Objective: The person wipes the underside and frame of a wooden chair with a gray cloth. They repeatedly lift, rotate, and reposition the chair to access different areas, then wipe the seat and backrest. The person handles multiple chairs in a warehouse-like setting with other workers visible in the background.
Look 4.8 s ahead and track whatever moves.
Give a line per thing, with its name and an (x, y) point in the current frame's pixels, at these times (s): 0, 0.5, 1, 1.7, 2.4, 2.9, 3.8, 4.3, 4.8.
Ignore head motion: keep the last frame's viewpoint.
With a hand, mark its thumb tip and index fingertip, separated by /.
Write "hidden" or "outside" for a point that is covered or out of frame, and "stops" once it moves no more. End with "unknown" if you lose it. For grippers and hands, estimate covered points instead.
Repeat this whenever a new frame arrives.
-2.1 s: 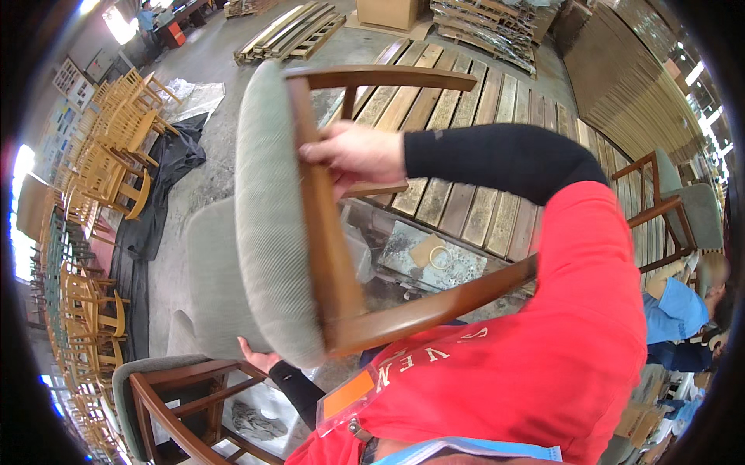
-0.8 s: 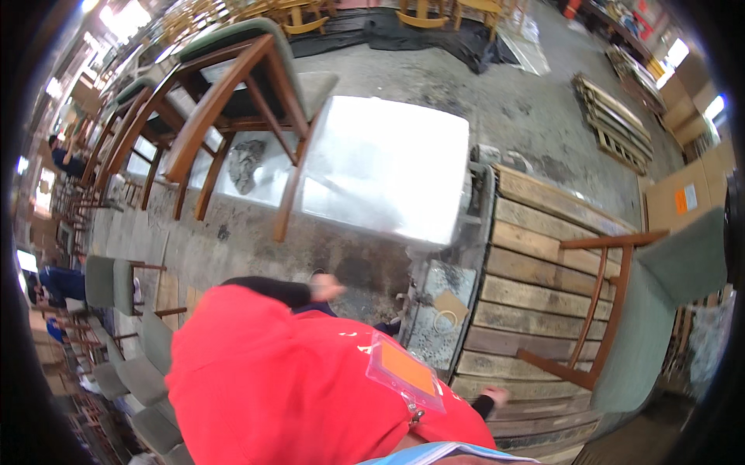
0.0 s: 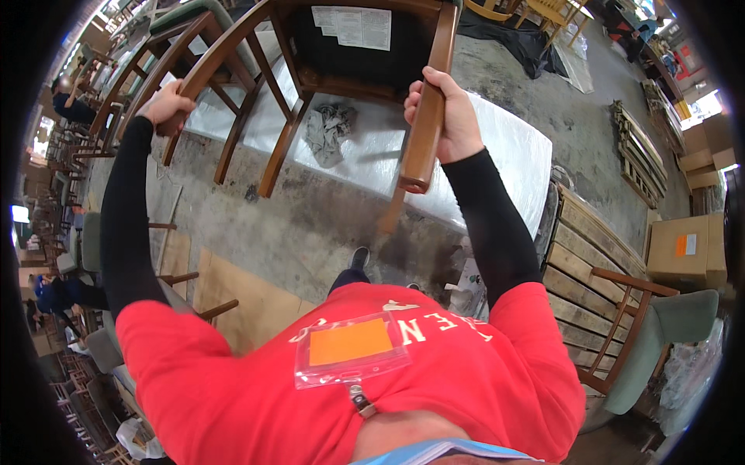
wooden chair with green upholstery: (343, 64) (488, 138) (525, 149) (548, 141) (546, 137) (547, 134) (530, 141) (526, 142) (466, 124)
gray cloth: (329, 131) (329, 131) (329, 131) (431, 177) (424, 265) (421, 172) (481, 104) (408, 94) (307, 94)
left hand: (193, 103)/(192, 91) (326, 171)/(321, 143) (421, 185)/(411, 158) (432, 203)/(421, 164) (434, 183)/(416, 150) (430, 190)/(412, 155) (411, 145)/(410, 155) (266, 139)/(275, 147) (92, 123)/(98, 132)
right hand: (430, 71)/(425, 79) (605, 214)/(586, 197) (502, 196)/(500, 181) (409, 187)/(421, 173) (413, 268)/(402, 261) (419, 178)/(423, 162) (498, 105)/(493, 91) (383, 102)/(392, 85) (355, 76)/(366, 92)

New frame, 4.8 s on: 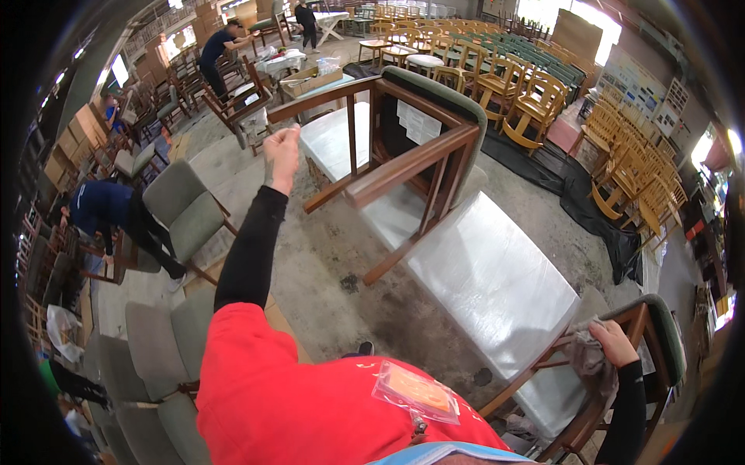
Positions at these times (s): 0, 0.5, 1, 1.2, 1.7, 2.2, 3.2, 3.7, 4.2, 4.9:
wooden chair with green upholstery: (407, 145) (395, 142) (407, 145) (421, 153) (526, 250) (545, 259) (533, 235) stops
gray cloth: (591, 355) (387, 202) (393, 218) (464, 240) (562, 385) (518, 326) (439, 211) (456, 191) (447, 232) (590, 255)
left hand: (296, 121)/(297, 141) (304, 111)/(293, 91) (285, 117)/(292, 115) (293, 138)/(298, 135) (435, 206)/(428, 206) (469, 197)/(459, 191) (428, 163)/(418, 139) (436, 182)/(430, 143) (462, 196)/(480, 180) (445, 269)/(440, 251)
right hand: (588, 326)/(580, 334) (425, 209)/(398, 204) (399, 191)/(393, 183) (467, 235)/(451, 214) (602, 364)/(581, 329) (560, 315)/(549, 300) (465, 211)/(467, 189) (440, 212)/(480, 200) (434, 236)/(472, 221) (611, 273)/(625, 266)

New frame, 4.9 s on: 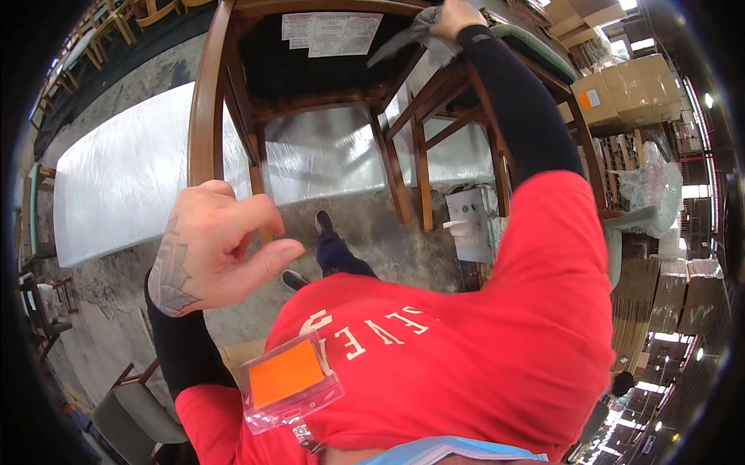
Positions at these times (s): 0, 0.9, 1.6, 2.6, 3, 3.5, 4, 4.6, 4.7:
wooden chair with green upholstery: (320, 76) (352, 76) (346, 63) (339, 71) (305, 91) (300, 91) (328, 64) (337, 43) (332, 46)
gray cloth: (421, 35) (420, 61) (396, 223) (370, 120) (278, 165) (283, 269) (230, 144) (245, 165) (243, 168)
left hand: (294, 251)/(263, 241) (283, 246)/(251, 236) (284, 267)/(247, 246) (277, 281)/(245, 252) (294, 263)/(266, 237) (283, 262)/(252, 237) (280, 281)/(257, 251) (274, 272)/(254, 248) (268, 255)/(247, 235)
right hand: (436, 26)/(446, 11) (414, 70)/(435, 66) (405, 228)/(413, 217) (369, 123)/(374, 125) (298, 167)/(286, 153) (285, 263)/(284, 258) (230, 153)/(234, 125) (239, 164)/(241, 136) (244, 156)/(244, 136)

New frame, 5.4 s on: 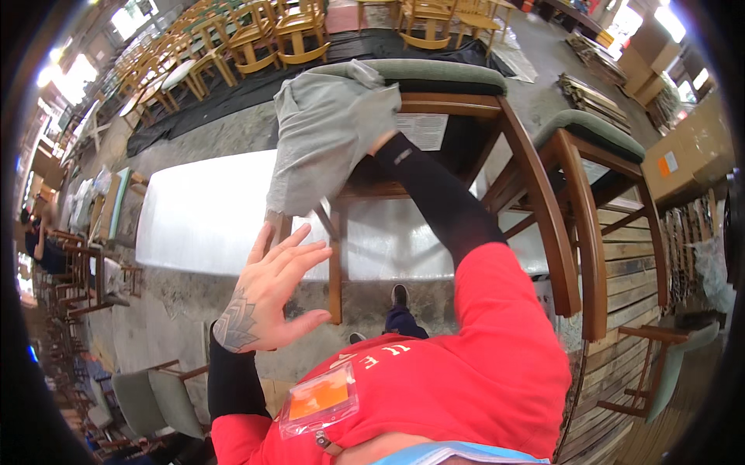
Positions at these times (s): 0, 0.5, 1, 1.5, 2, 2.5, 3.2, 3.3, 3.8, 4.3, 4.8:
wooden chair with green upholstery: (413, 157) (402, 160) (412, 158) (417, 156) (407, 169) (389, 171) (408, 164) (407, 167) (426, 161) (430, 156) (419, 156)
gray cloth: (328, 128) (414, 132) (448, 199) (454, 204) (402, 234) (385, 229) (390, 227) (393, 216) (459, 205) (469, 191) (368, 113)
left hand: (323, 316)/(328, 253) (324, 318)/(322, 262) (326, 320)/(311, 269) (320, 321)/(304, 271) (331, 309)/(313, 262) (333, 306)/(318, 262) (329, 308)/(315, 263) (325, 312)/(308, 270) (308, 312)/(294, 266) (319, 305)/(303, 260) (326, 303)/(307, 264)
right hand: (340, 106)/(339, 90) (435, 124)/(441, 115) (444, 178)/(447, 174) (452, 195)/(454, 191) (396, 237)/(396, 226) (394, 249)/(397, 239) (396, 242)/(388, 223) (404, 217)/(414, 206) (461, 186)/(462, 187) (472, 179)/(478, 180) (330, 126)/(344, 99)

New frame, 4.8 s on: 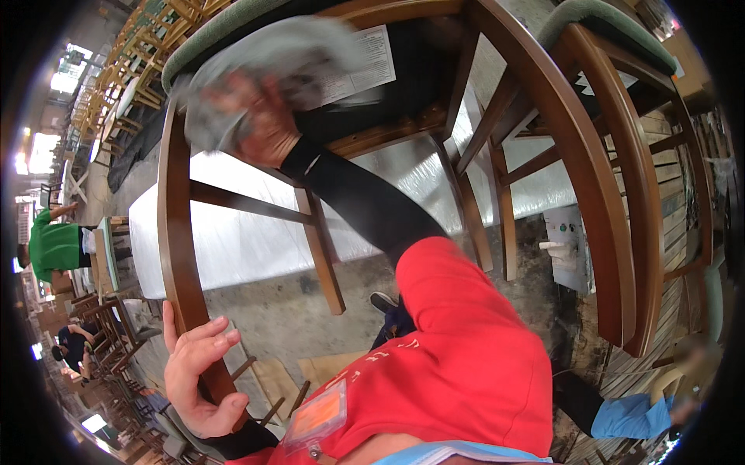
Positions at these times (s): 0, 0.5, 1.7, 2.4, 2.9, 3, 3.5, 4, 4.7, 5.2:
wooden chair with green upholstery: (349, 110) (294, 132) (277, 150) (314, 140) (277, 159) (282, 152) (328, 142) (342, 136) (354, 124) (353, 128)
gray cloth: (265, 76) (273, 83) (300, 187) (392, 139) (413, 132) (378, 147) (422, 131) (429, 121) (425, 136) (375, 152)
left hand: (254, 397)/(226, 341) (269, 410)/(246, 361) (265, 431)/(232, 364) (265, 430)/(229, 358) (276, 437)/(239, 369) (270, 435)/(236, 365) (249, 412)/(217, 346) (236, 412)/(209, 348) (233, 408)/(203, 342) (232, 405)/(205, 342)
right hand: (223, 116)/(223, 76) (239, 118)/(233, 105) (303, 189)/(296, 183) (362, 167)/(371, 156) (399, 154)/(404, 132) (363, 167)/(364, 147) (427, 143)/(432, 121) (430, 131)/(459, 104) (403, 145)/(434, 119) (381, 158)/(393, 126)

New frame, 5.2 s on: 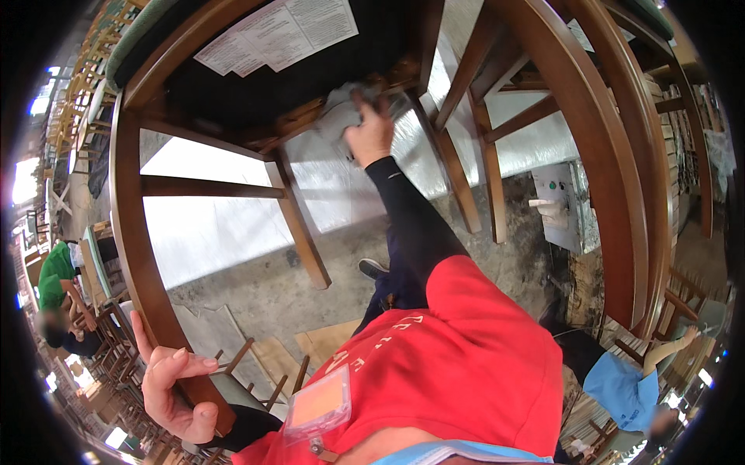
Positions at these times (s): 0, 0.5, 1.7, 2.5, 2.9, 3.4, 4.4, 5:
wooden chair with green upholstery: (309, 87) (291, 90) (165, 200) (127, 237) (126, 230) (143, 210) (243, 114) (256, 123)
gray cloth: (347, 114) (375, 119) (276, 157) (246, 136) (205, 113) (200, 95) (352, 23) (384, 35)
left hand: (211, 410)/(174, 347) (216, 408)/(184, 351) (235, 418)/(205, 361) (228, 410)/(200, 352) (218, 396)/(192, 342) (220, 382)/(193, 352) (204, 377)/(188, 340) (197, 360)/(185, 333)
right hand: (354, 120)/(366, 85) (378, 108)/(387, 92) (303, 159)/(292, 158) (259, 141)/(244, 124) (201, 102)/(203, 83) (188, 84)/(198, 60) outside (399, 6)/outside

